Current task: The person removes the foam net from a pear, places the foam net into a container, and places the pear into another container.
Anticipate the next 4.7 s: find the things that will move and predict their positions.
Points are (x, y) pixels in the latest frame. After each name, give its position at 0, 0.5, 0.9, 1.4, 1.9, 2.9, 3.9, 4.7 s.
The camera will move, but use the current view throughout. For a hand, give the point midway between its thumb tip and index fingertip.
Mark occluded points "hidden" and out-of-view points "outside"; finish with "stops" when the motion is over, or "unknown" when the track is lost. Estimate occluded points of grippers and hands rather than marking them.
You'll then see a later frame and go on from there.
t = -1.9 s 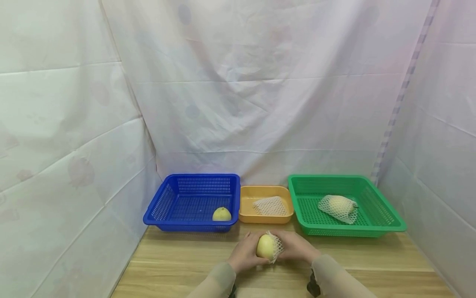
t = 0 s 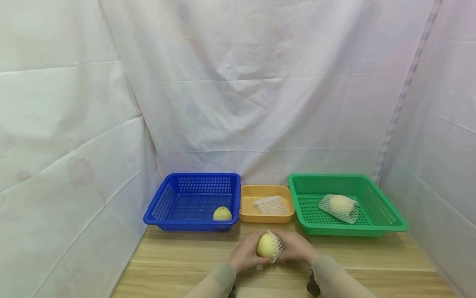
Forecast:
yellow pear: (268, 246) (268, 245) (267, 246) (266, 246) (264, 246) (262, 246) (258, 249) (259, 249)
white foam net: (276, 246) (278, 246) (277, 246) (277, 244) (278, 244) (281, 242) (282, 240) (272, 220)
left hand: (270, 249) (270, 249) (268, 249) (268, 249) (266, 249) (264, 250) (259, 251) (259, 252)
right hand: (272, 248) (273, 248) (275, 246) (276, 245) (277, 244) (284, 243) (286, 242) (277, 222)

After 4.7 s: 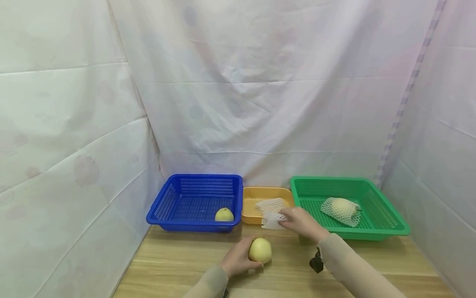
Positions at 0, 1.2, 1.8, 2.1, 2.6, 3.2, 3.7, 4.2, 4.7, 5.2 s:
white foam net: (274, 221) (269, 208) (270, 208) (271, 208) (271, 209) (268, 200) (258, 192) (255, 196) (255, 202) (254, 207)
right hand: (279, 223) (277, 212) (278, 210) (276, 212) (278, 212) (274, 198) (265, 195) (260, 200) (260, 208) (256, 211)

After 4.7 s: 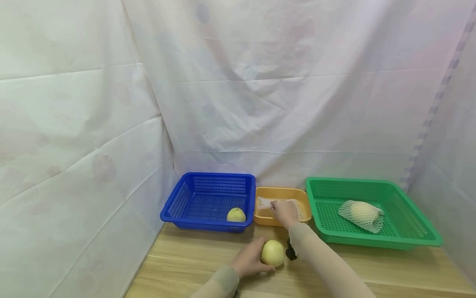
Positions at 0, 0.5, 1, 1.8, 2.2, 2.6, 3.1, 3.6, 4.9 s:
right hand: (273, 210) (269, 213) (265, 218) (268, 213) (272, 212) (291, 213) (310, 218) (317, 225) (320, 233)

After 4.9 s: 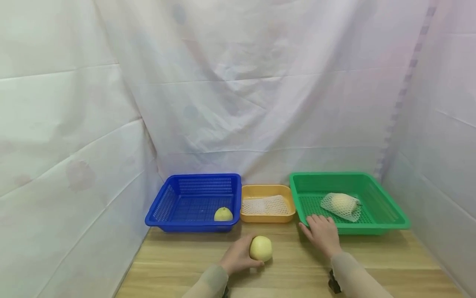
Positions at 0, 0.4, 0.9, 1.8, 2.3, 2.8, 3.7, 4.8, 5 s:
yellow pear: (260, 248) (258, 251) (257, 251) (252, 246) (250, 242) (246, 234) (240, 224) (229, 215) (227, 214)
left hand: (261, 252) (259, 254) (258, 255) (253, 249) (249, 245) (246, 237) (241, 227) (229, 217) (227, 216)

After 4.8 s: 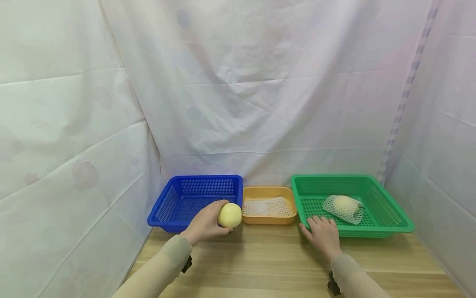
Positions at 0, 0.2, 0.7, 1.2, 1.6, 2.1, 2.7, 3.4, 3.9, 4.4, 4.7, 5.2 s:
yellow pear: (230, 216) (228, 215) (223, 211) (217, 207) (215, 205) (212, 202) (209, 193) (208, 188) (205, 190) (206, 196) (207, 199) (208, 203)
left hand: (230, 218) (228, 216) (223, 213) (216, 209) (213, 207) (211, 203) (208, 194) (206, 191) (204, 191) (206, 197) (206, 201) (207, 206)

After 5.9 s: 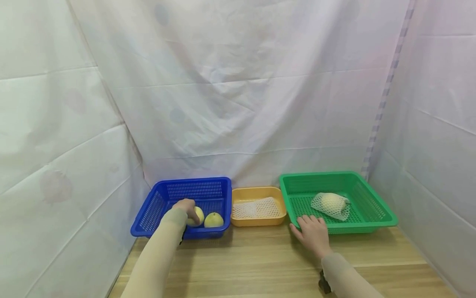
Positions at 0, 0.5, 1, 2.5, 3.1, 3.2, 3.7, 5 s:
left hand: (195, 220) (194, 223) (195, 224) (196, 224) (197, 222) (197, 222) (202, 213) (222, 234)

